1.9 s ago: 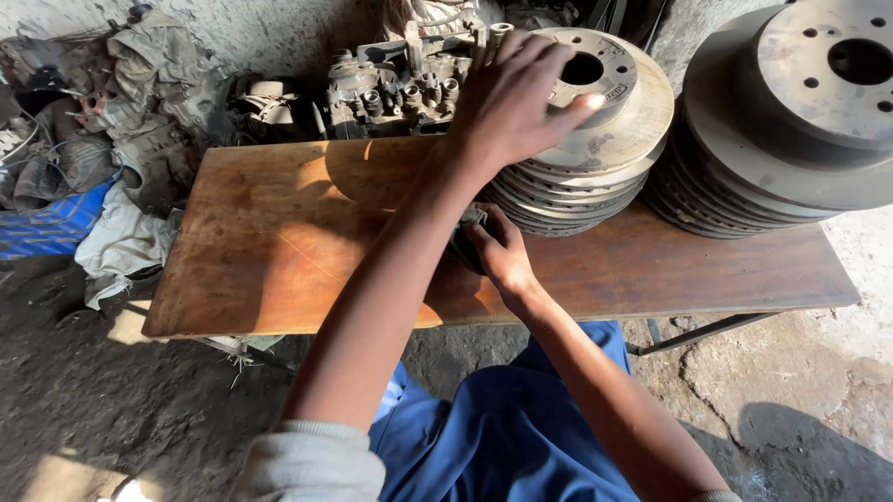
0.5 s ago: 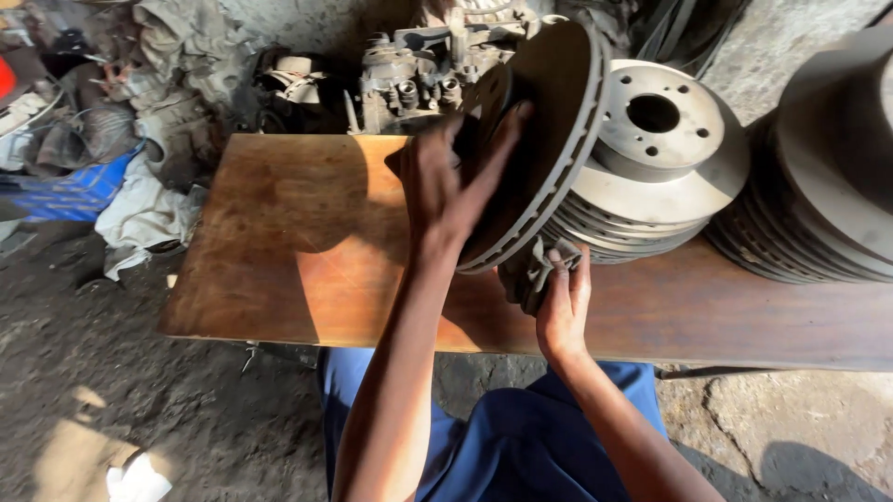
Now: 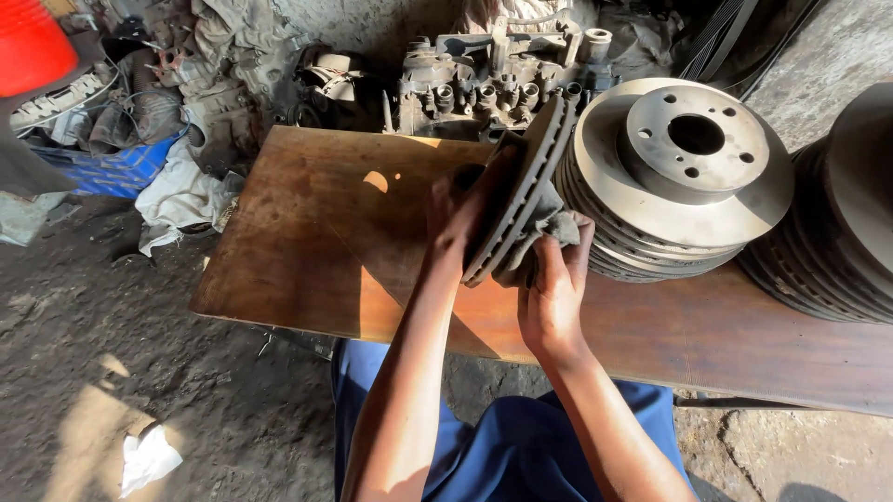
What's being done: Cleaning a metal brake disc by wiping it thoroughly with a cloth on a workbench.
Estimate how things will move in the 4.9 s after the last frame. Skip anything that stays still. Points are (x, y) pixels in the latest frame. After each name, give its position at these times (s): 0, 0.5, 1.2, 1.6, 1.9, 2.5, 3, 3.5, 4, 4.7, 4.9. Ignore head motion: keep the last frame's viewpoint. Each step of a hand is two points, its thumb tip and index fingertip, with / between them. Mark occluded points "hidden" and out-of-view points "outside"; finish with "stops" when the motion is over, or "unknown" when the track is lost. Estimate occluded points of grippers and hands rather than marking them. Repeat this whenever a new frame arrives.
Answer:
metal brake disc: (516, 184) (497, 179) (449, 181) (468, 191) (498, 165) (493, 185) (497, 170) (479, 146) (496, 183) (477, 191) (470, 168)
dirty grey cloth rag: (541, 234) (524, 208) (506, 187) (510, 130) (483, 226) (528, 143) (541, 92) (486, 217) (516, 186) (509, 134) (462, 226)
left hand: (519, 147)/(507, 177) (489, 145)/(480, 162) (442, 129)/(425, 141) (463, 121)/(479, 125) (497, 113)/(494, 118) (505, 101)/(506, 109) (501, 84)/(516, 92) (466, 62)/(463, 92) (512, 58)/(498, 56) (503, 100)/(499, 87) (473, 94)/(469, 87)
right hand: (544, 236)/(558, 227) (516, 221)/(534, 209) (503, 192)/(518, 156) (506, 148)/(514, 90) (478, 236)/(487, 196) (522, 166)/(529, 116) (536, 85)/(539, 54) (449, 254)/(495, 190) (471, 206)/(516, 146) (511, 167)/(511, 125) (468, 260)/(469, 213)

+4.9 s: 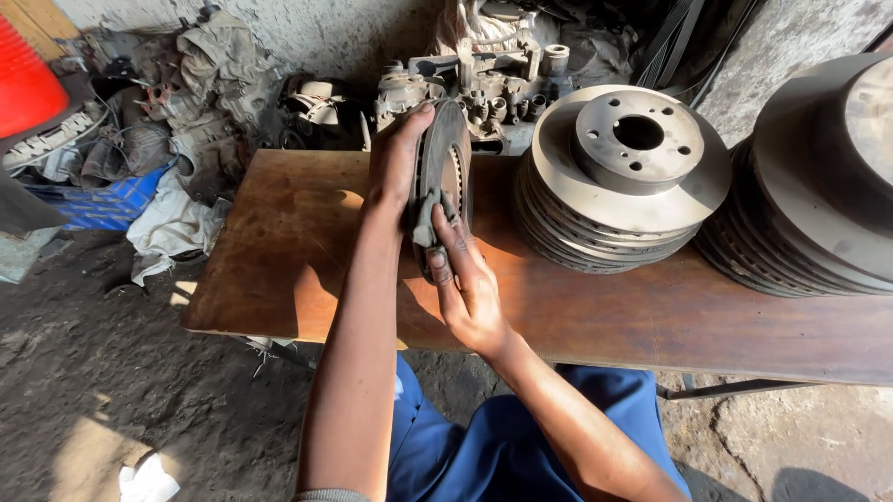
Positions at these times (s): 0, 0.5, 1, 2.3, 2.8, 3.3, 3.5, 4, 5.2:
metal brake disc: (441, 174) (433, 192) (442, 190) (453, 176) (462, 171) (462, 172) (458, 180) (460, 175) (459, 170)
dirty grey cloth rag: (428, 223) (445, 124) (466, 118) (471, 257) (470, 242) (479, 212) (471, 211) (486, 185) (471, 205)
left hand: (436, 107)/(434, 101) (431, 109)/(441, 105) (453, 106)/(455, 94) (461, 92)/(463, 107) (467, 77)/(460, 93) (450, 107)/(459, 96) (469, 109)/(468, 90) (473, 99)/(465, 81) (465, 98)/(455, 81)
right hand: (436, 254)/(434, 211) (449, 138)/(451, 99) (463, 133)/(472, 93) (462, 286)/(461, 259) (436, 257)/(473, 205) (448, 160)/(458, 154) (473, 167)/(486, 144) (482, 153)/(484, 140) (471, 211)/(469, 194)

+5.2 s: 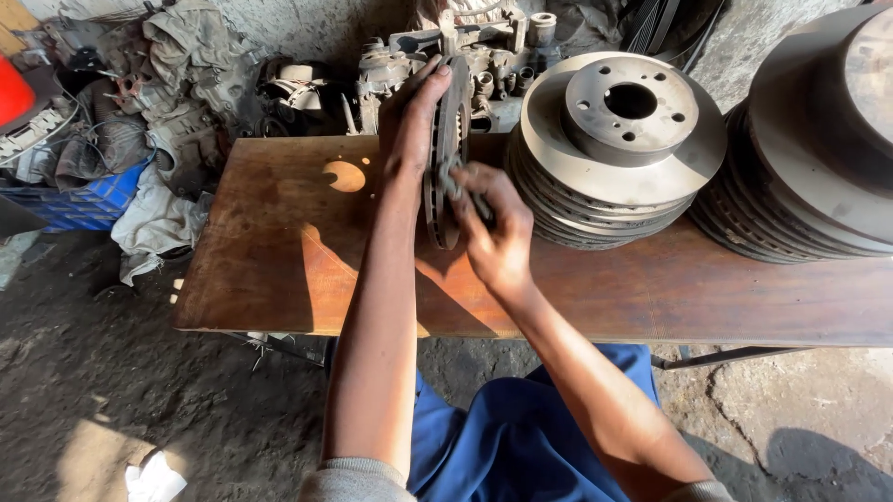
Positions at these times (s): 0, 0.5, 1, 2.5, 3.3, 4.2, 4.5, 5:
dirty grey cloth rag: (458, 187) (475, 137) (467, 179) (450, 229) (443, 226) (470, 206) (470, 248) (459, 220)
left hand: (446, 73)/(435, 56) (450, 79)/(441, 62) (454, 71)/(447, 56) (449, 66)/(442, 55) (443, 67)/(437, 56) (445, 55)/(450, 54) (452, 83)/(453, 64) (439, 78)/(433, 63)
right hand: (459, 193)/(455, 176) (466, 79)/(470, 68) (459, 153)/(460, 147) (455, 240)/(446, 226) (453, 237)/(436, 222) (421, 227)/(439, 179) (439, 135)/(468, 128) (457, 215)/(458, 196)

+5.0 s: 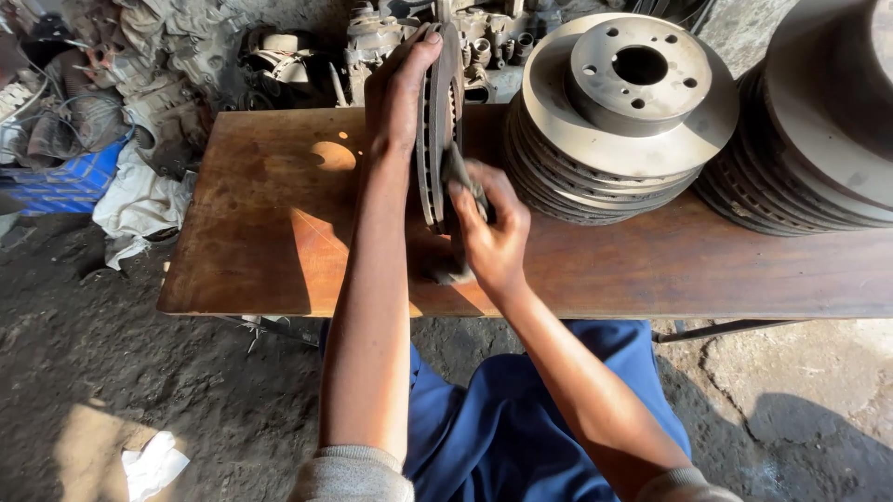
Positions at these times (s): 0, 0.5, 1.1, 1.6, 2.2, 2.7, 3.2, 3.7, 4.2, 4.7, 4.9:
dirty grey cloth rag: (460, 195) (468, 122) (476, 126) (471, 215) (473, 115) (471, 191) (464, 193) (476, 180) (477, 144) (474, 183) (477, 169)
left hand: (437, 40)/(430, 24) (451, 48)/(444, 25) (447, 39)/(438, 23) (454, 39)/(455, 21) (451, 31)/(455, 22) (456, 28)/(448, 13) (446, 32)/(437, 20) (453, 31)/(444, 19) (489, 93)/(433, 46) (432, 99)/(451, 71) (435, 105)/(459, 61)
right hand: (458, 190)/(459, 170) (465, 124)/(465, 109) (467, 104)/(467, 81) (474, 232)/(463, 208) (464, 92)/(466, 60) (468, 191)/(458, 176) (468, 192)/(456, 177) (428, 212)/(454, 209) (424, 155)/(457, 177) (479, 177)/(483, 161) (489, 149)/(484, 120)

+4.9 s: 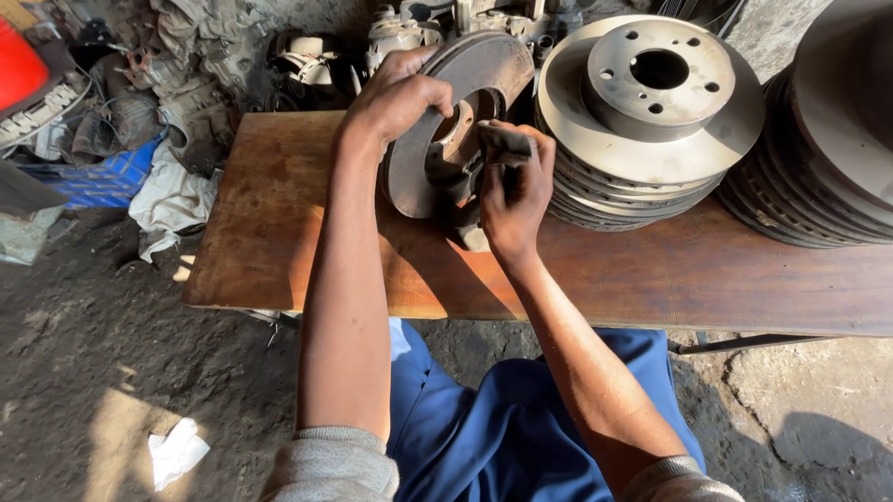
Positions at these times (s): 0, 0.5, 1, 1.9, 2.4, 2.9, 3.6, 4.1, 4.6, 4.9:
dirty grey cloth rag: (487, 174) (444, 160) (440, 175) (433, 176) (463, 215) (450, 198) (460, 216) (448, 211) (458, 221) (456, 224)
left hand: (446, 110)/(471, 67) (432, 116)/(435, 98) (418, 123)/(423, 102) (422, 125)/(455, 73) (424, 131)/(446, 106) (427, 127)/(457, 77) (426, 131)/(455, 101) (428, 124)/(435, 62) (428, 129)/(462, 76) (431, 128)/(460, 70)
right hand: (500, 154)/(495, 125) (442, 159)/(425, 144) (444, 188)/(424, 163) (441, 145)/(435, 134) (460, 181)/(445, 162) (435, 143)/(430, 146) (449, 178)/(438, 168) (438, 132)/(429, 130) (458, 174)/(425, 161) (445, 186)/(422, 168)

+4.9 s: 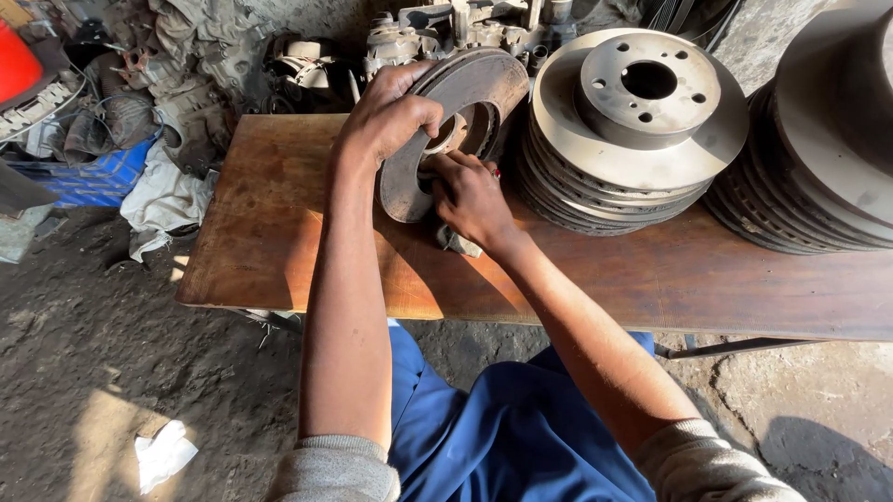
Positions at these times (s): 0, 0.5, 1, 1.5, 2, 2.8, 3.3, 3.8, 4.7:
dirty grey cloth rag: (453, 226) (447, 215) (453, 224) (446, 215) (437, 178) (436, 206) (419, 205) (420, 180) (447, 232)
left hand: (432, 131)/(461, 75) (431, 129)/(456, 78) (428, 130)/(456, 102) (430, 135)/(463, 92) (427, 131)/(464, 90) (432, 126)/(461, 98) (443, 117)/(470, 78) (470, 98)/(459, 46) (462, 89)/(466, 80)
right hand: (444, 188)/(421, 170) (439, 181)/(421, 165) (434, 161)/(420, 161) (452, 177)/(442, 170) (424, 188)/(421, 170) (426, 197)/(411, 163) (401, 225)/(422, 164) (389, 158)/(414, 132) (460, 187)/(445, 168)

